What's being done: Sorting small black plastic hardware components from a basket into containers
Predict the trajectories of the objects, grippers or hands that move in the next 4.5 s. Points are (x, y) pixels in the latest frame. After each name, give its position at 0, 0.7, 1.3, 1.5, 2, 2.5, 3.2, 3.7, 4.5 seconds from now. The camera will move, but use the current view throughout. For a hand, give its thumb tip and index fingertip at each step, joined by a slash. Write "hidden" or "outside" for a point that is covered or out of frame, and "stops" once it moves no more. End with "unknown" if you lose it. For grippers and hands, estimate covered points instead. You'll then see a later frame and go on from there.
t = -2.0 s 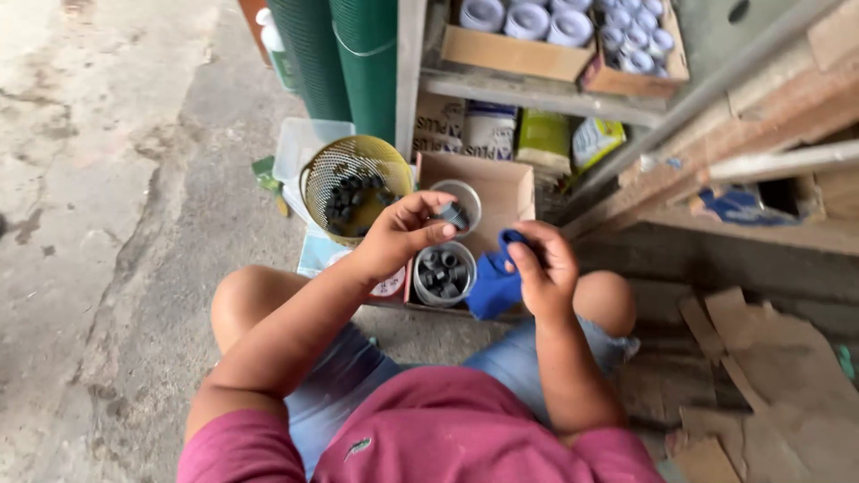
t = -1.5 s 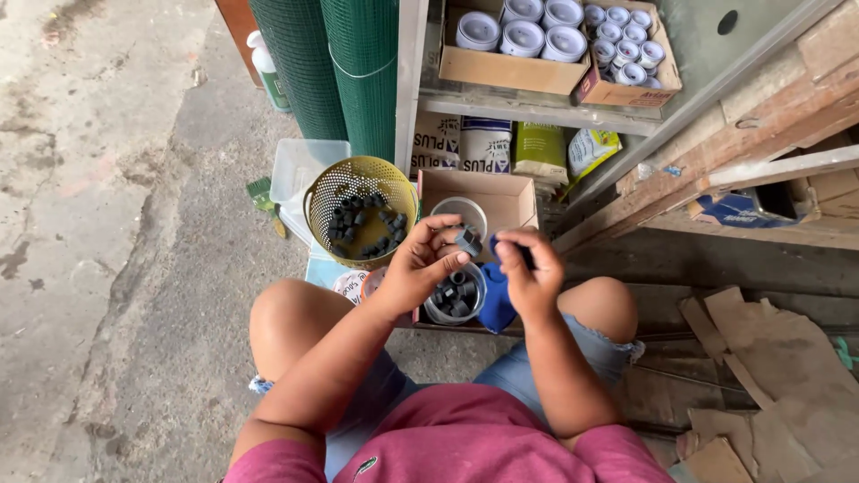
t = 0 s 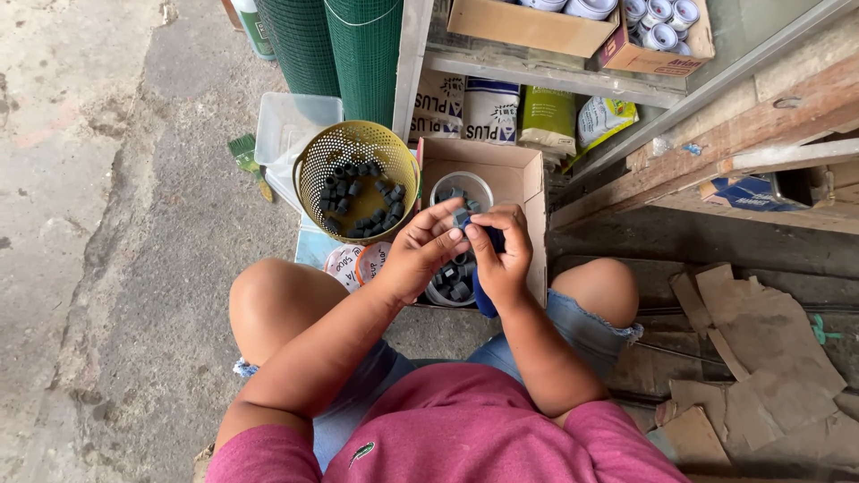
blue cloth: (485, 287) (479, 287) (478, 289) (474, 254) (476, 254) (477, 253) (482, 299) (489, 292) (483, 292)
small dark plastic fitting: (463, 221) (459, 237) (454, 231) (452, 219) (454, 226) (452, 232) (451, 236) (450, 232) (453, 244)
left hand: (459, 232)/(458, 201) (442, 220)/(461, 210) (442, 226)/(452, 213) (442, 226)/(453, 211) (438, 230)/(448, 221) (441, 228)/(449, 212) (461, 243)/(464, 225) (439, 234)/(446, 215) (438, 233)/(455, 228)
right hand: (473, 221)/(476, 219) (482, 222)/(484, 221) (475, 228)/(475, 226) (449, 236)/(453, 235) (453, 237)/(460, 235) (459, 237)/(463, 235) (465, 234)/(463, 227) (485, 228)/(487, 224) (475, 236)/(481, 231)

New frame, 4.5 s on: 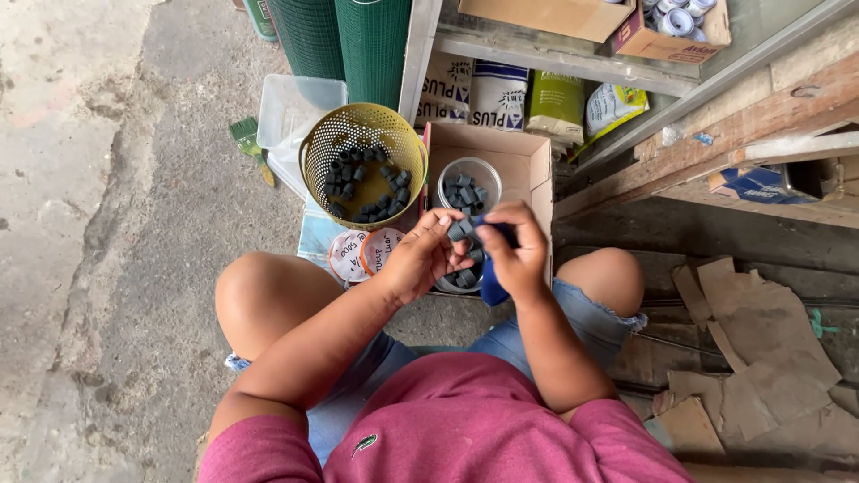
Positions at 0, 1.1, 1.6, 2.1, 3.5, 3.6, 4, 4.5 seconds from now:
right hand: (484, 222)/(490, 217) (470, 227)/(461, 215) (476, 225)/(469, 215) (490, 220)/(482, 212) (496, 219)/(484, 214) (486, 227)/(476, 222) (482, 218)/(478, 216) (464, 222)/(462, 217)

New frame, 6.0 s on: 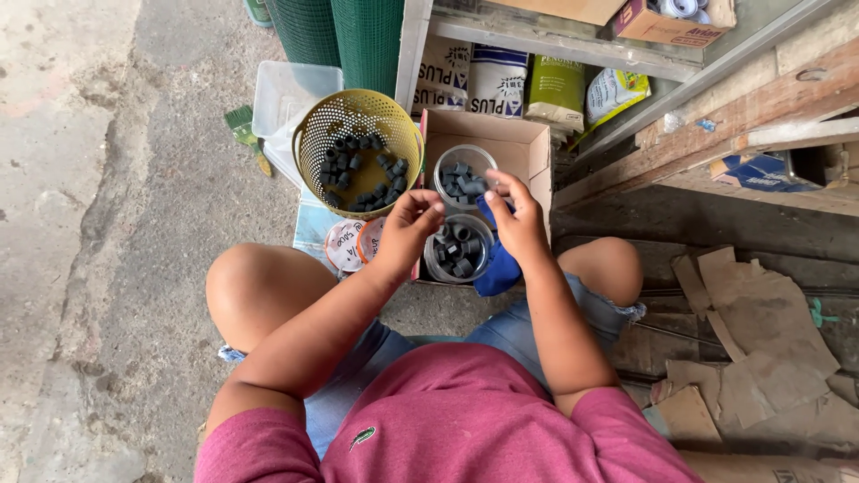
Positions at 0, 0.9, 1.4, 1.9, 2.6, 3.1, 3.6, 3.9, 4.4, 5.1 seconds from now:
blue cloth: (498, 268) (540, 252) (514, 250) (516, 249) (508, 275) (521, 258) (517, 247) (515, 247) (511, 249) (508, 242)
small dark plastic fitting: hidden hidden hidden (392, 129) (473, 219) (478, 198) (473, 211) (473, 218) (471, 211) (464, 213)
left hand: (443, 206)/(438, 199) (359, 121)/(354, 117) (356, 156)/(351, 161) (402, 145)/(396, 124) (468, 220)/(466, 214) (477, 202)/(470, 192) (474, 226)/(462, 209) (481, 232)/(472, 213) (475, 223)/(466, 204) (471, 223)/(461, 209)
right hand: (490, 194)/(489, 173) (614, 202)/(616, 184) (514, 208)/(513, 197) (522, 206)/(517, 189) (498, 235)/(504, 229) (503, 204)/(497, 200) (493, 216)/(493, 197) (490, 217)/(490, 211) (491, 210)/(485, 208) (484, 223)/(482, 199)

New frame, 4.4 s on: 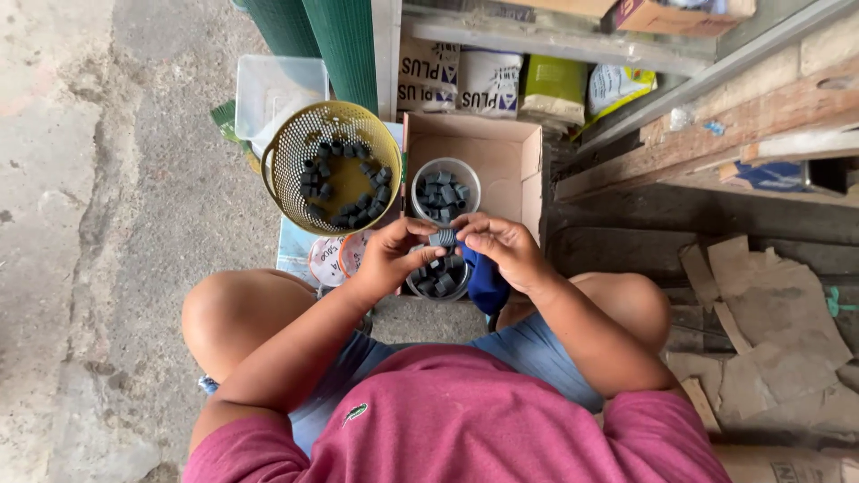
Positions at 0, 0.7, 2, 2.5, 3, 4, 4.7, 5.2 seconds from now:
blue cloth: (486, 279) (479, 278) (482, 285) (491, 287) (489, 300) (495, 298) (492, 293) (490, 292)
small dark plastic fitting: (443, 239) (439, 238) (442, 236) (454, 253) (460, 266) (458, 263) (455, 263) (454, 249)
left hand: (447, 253)/(439, 232) (445, 249)/(436, 233) (448, 248)/(437, 235) (453, 266)/(447, 245) (459, 280)/(454, 265) (450, 270)/(452, 261) (454, 275)/(450, 255) (447, 261)/(446, 248)
right hand: (464, 238)/(459, 235) (455, 256)/(451, 232) (455, 247)/(456, 225) (471, 252)/(472, 244) (459, 246)/(455, 246) (470, 253)/(473, 244) (472, 268)/(472, 258) (467, 249)/(471, 240)

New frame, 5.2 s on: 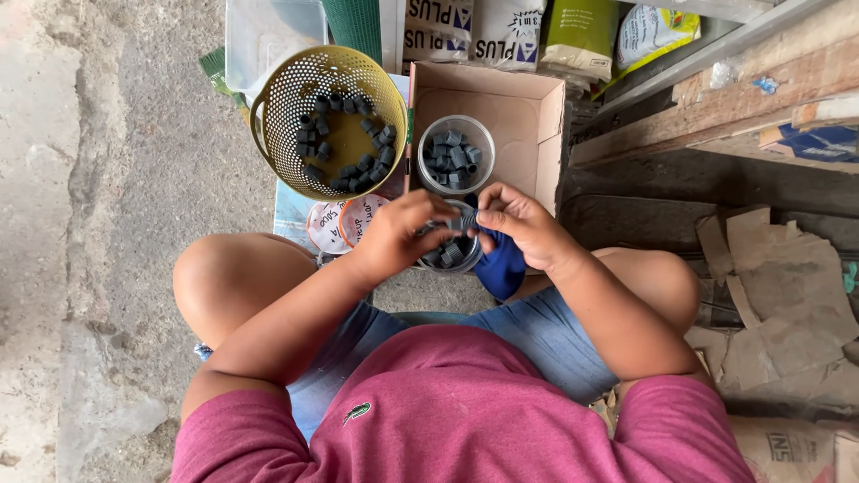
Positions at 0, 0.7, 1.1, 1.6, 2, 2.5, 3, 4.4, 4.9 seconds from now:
small dark plastic fitting: (463, 219) (463, 220) (437, 188) (451, 204) (455, 215) (445, 213) (444, 218) (443, 206) (449, 203)
left hand: (456, 232)/(455, 218) (459, 231)/(457, 210) (432, 199)/(428, 182) (454, 217)/(444, 197) (456, 226)/(453, 204) (454, 228)/(444, 200) (458, 233)/(444, 208) (453, 225)/(439, 189) (446, 215)/(437, 185)
right hand: (478, 218)/(483, 209) (485, 220)/(474, 210) (504, 207)/(489, 187) (483, 212)/(479, 194) (485, 220)/(475, 210) (462, 224)/(453, 210) (463, 225)/(454, 211) (466, 217)/(456, 202) (476, 198)/(467, 186)

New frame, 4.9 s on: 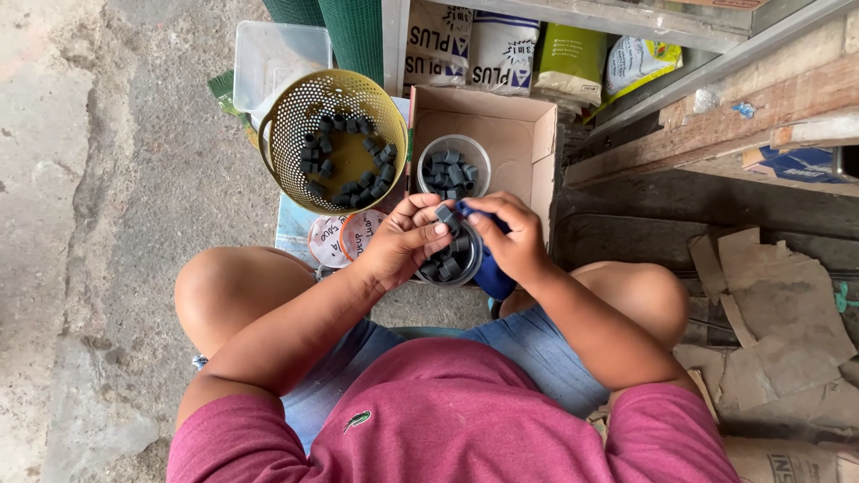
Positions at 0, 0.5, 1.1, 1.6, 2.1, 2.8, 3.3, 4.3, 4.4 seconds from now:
small dark plastic fitting: (448, 217) (447, 215) (446, 212) (448, 212) (446, 205) (444, 205) (457, 240) (448, 236) (450, 236)
left hand: (445, 229)/(437, 201) (443, 228)/(439, 201) (439, 222)/(440, 194) (438, 217)/(442, 196) (438, 217)/(439, 202) (442, 219)/(439, 200) (464, 254)/(454, 230) (447, 243)/(454, 246) (447, 243)/(452, 246)
right hand: (475, 212)/(466, 201) (467, 220)/(462, 213) (472, 216)/(467, 207) (478, 215)/(468, 208) (471, 214)/(465, 205) (489, 218)/(473, 211) (473, 213)/(455, 210) (493, 220)/(473, 218) (486, 236)/(465, 236)

